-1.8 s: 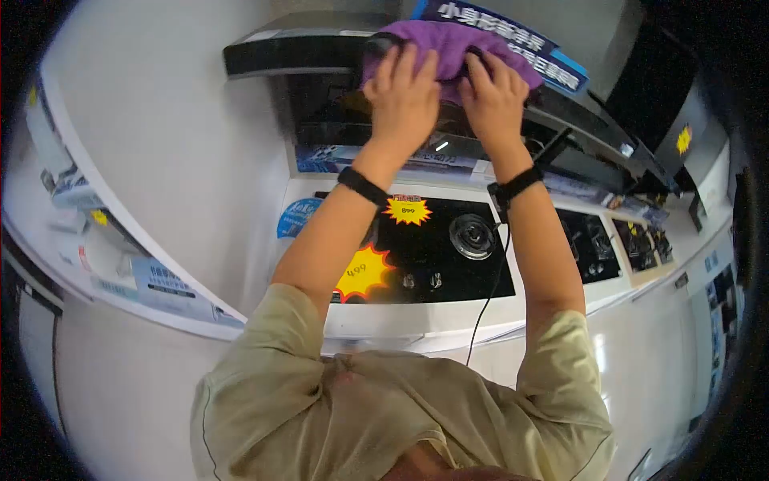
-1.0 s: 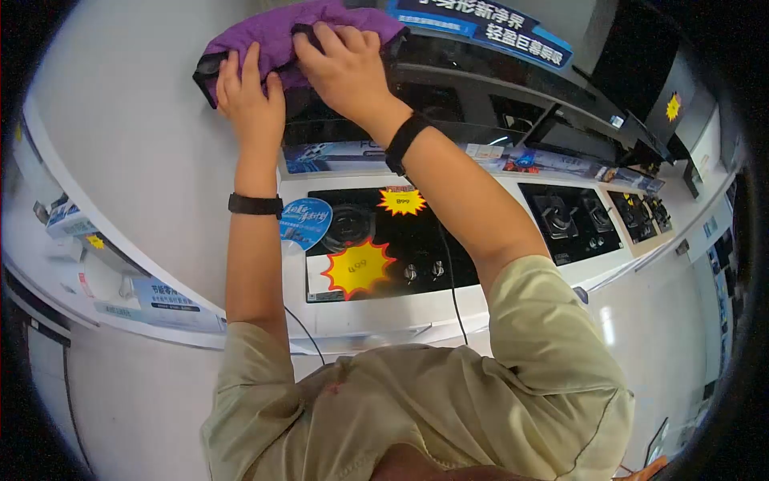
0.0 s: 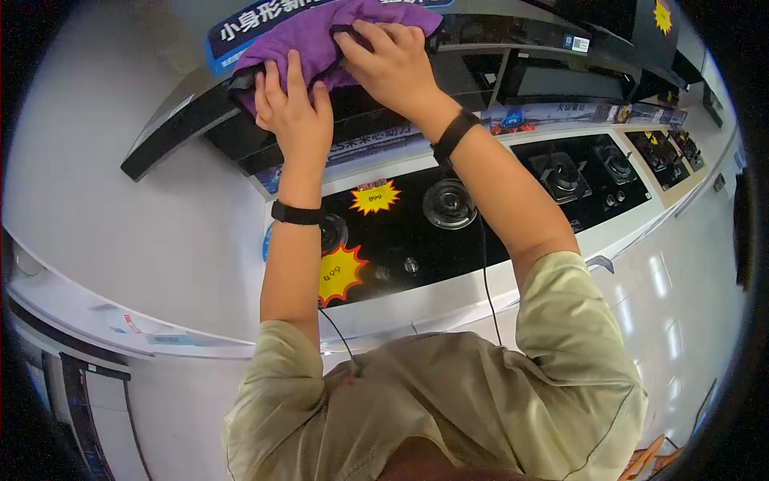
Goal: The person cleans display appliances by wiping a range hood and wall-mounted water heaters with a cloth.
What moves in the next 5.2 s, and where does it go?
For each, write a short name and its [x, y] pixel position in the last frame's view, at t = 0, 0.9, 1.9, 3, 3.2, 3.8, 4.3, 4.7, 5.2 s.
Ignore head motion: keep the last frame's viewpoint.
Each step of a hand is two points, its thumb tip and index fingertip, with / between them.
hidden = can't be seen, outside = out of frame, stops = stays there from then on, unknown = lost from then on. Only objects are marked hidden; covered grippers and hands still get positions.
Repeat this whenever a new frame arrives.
purple cleaning cloth: [322, 46] [530, 38] [504, 217] [414, 300] [366, 314] [331, 323] [379, 312] [328, 325] [338, 323]
left hand: [321, 85]/[297, 54] [515, 55]/[521, 28] [489, 226]/[496, 214] [411, 306]/[404, 301] [364, 319]/[353, 314] [326, 325]/[317, 319] [376, 324]/[367, 313] [324, 331]/[314, 328] [333, 327]/[324, 323]
right hand: [349, 61]/[340, 41] [541, 48]/[548, 30] [513, 227]/[510, 214] [428, 307]/[425, 294] [378, 322]/[374, 306] [343, 334]/[340, 322] [394, 322]/[394, 312] [340, 335]/[338, 327] [351, 330]/[346, 323]

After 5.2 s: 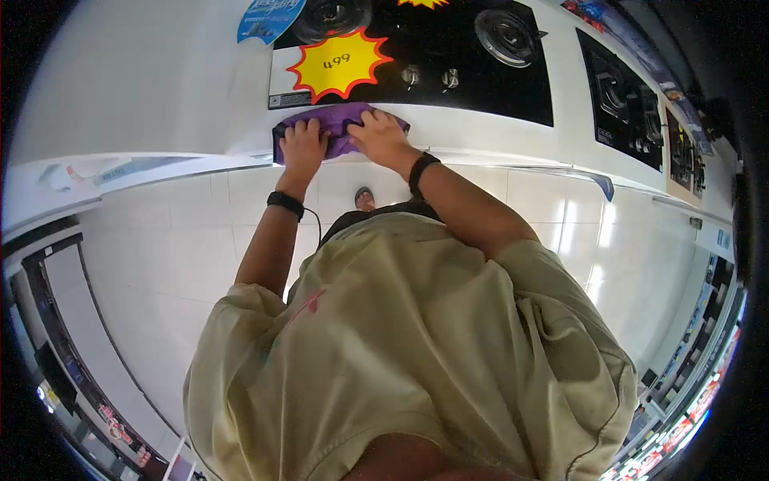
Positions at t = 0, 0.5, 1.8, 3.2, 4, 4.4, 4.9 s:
purple cleaning cloth: [338, 129] [453, 125] [663, 32] outside outside outside outside
left hand: [326, 135]/[314, 127] [446, 139]/[432, 122] outside/[634, 15] outside outside outside outside
right hand: [356, 142]/[351, 131] [467, 138]/[468, 127] [686, 60]/[692, 54] outside outside outside outside

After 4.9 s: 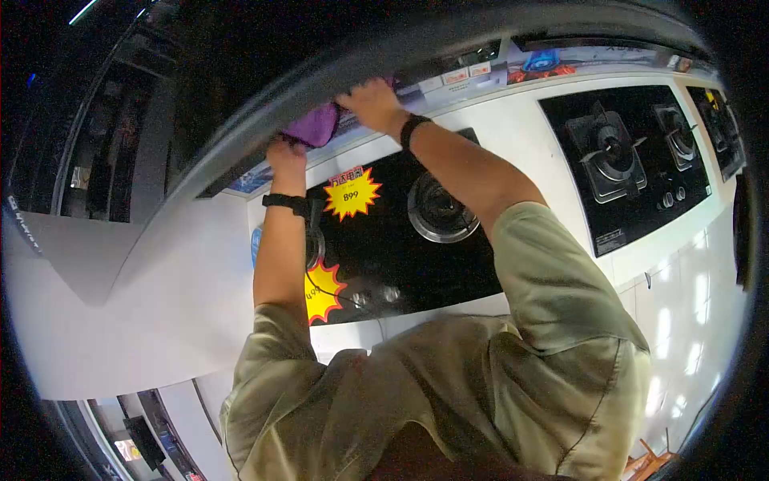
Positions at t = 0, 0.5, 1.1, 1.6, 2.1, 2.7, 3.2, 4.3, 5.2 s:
purple cleaning cloth: [318, 123] [422, 70] [360, 99] [308, 125] [253, 160] [233, 175] [248, 165] [441, 64] [291, 132]
left hand: [298, 140]/[291, 132] [400, 91]/[391, 86] [330, 120]/[312, 108] [289, 131]/[281, 131] [236, 161]/[234, 161] [223, 177]/[213, 175] [241, 169]/[231, 164] [431, 85]/[421, 62] [282, 145]/[274, 130]
right hand: [354, 104]/[339, 95] [461, 62]/[449, 46] [387, 90]/[377, 71] [324, 120]/[312, 100] [266, 163]/[256, 151] [245, 182]/[234, 172] [262, 167]/[252, 160] [462, 72]/[467, 56] [295, 135]/[302, 112]

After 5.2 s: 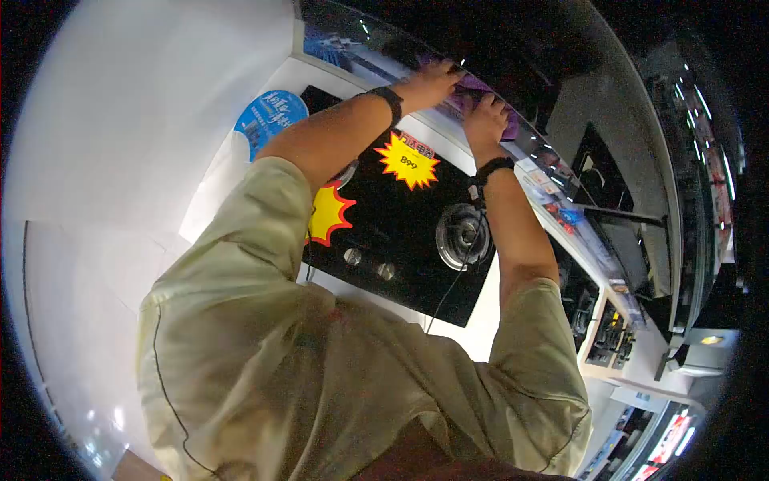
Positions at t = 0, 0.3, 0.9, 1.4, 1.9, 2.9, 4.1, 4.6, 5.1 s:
purple cleaning cloth: [469, 94] [414, 59] [360, 30] [373, 37] outside [364, 10] [474, 73] [545, 65] [566, 105]
left hand: [453, 90]/[462, 74] [396, 56]/[407, 42] [347, 30]/[347, 8] [340, 48]/[352, 25] outside [335, 20]/outside [441, 76]/[457, 56] [513, 55]/[522, 36] [539, 96]/[546, 76]
right hand: [467, 98]/[489, 96] [411, 67]/[438, 62] [369, 49]/[377, 35] [375, 67]/[380, 51] outside [379, 39]/[378, 21] [482, 107]/[483, 90] [555, 96]/[561, 89] [564, 130]/[572, 123]

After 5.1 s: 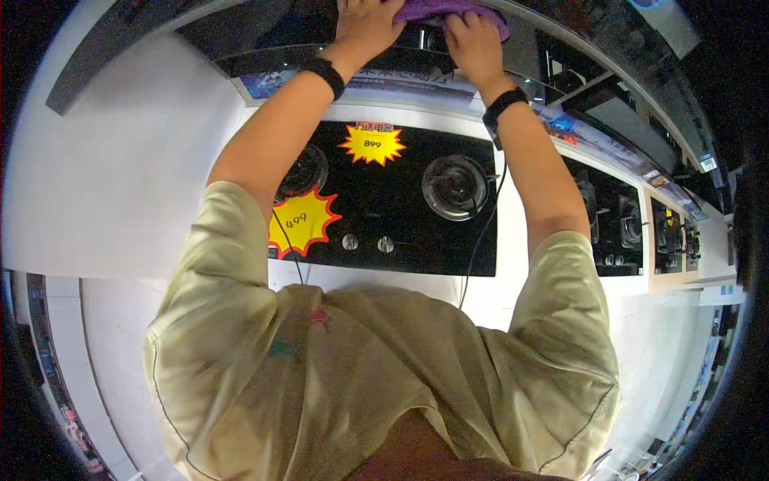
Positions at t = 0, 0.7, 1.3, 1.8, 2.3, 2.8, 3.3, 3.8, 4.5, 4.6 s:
purple cleaning cloth: [430, 11] [470, 30] [519, 42] [527, 66] [581, 60] [532, 77] [528, 134] [377, 303] [251, 393] [232, 400]
left hand: [398, 21]/[394, 2] [449, 39]/[446, 9] [495, 50]/[496, 23] [500, 80]/[502, 56] [576, 64]/[574, 41] [508, 84]/[516, 72] [508, 159]/[503, 142] [368, 285]/[384, 276] [229, 391]/[243, 381] [214, 409]/[222, 393]
right hand: [450, 32]/[450, 22] [492, 48]/[489, 30] [533, 66]/[531, 51] [540, 90]/[539, 81] [604, 78]/[616, 61] [540, 96]/[539, 84] [534, 154]/[538, 141] [401, 280]/[404, 243] [245, 371]/[245, 369] [227, 372]/[228, 373]

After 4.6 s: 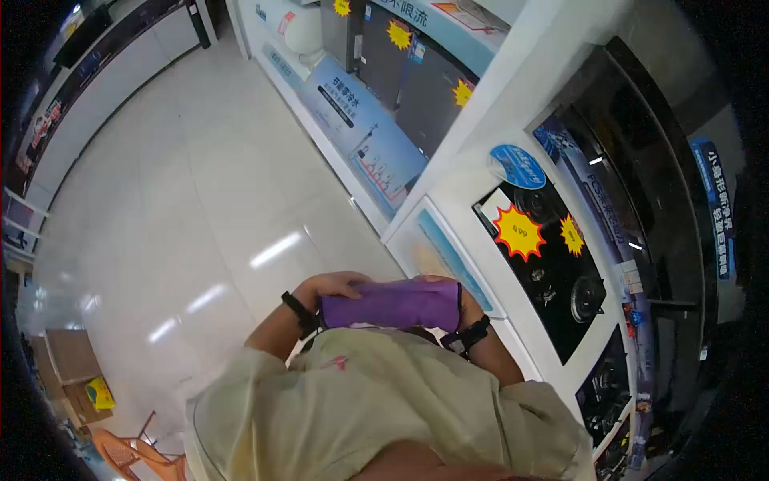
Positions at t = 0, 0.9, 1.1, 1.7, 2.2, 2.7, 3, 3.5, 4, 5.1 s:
purple cleaning cloth: [390, 304] [303, 161] [327, 132] outside hidden hidden hidden hidden outside outside
left hand: [362, 295]/[374, 288] [283, 151]/[284, 151] [306, 130]/[308, 130] outside unknown
right hand: [430, 279]/[415, 279] [329, 149]/[327, 154] [352, 118]/[346, 122] outside unknown

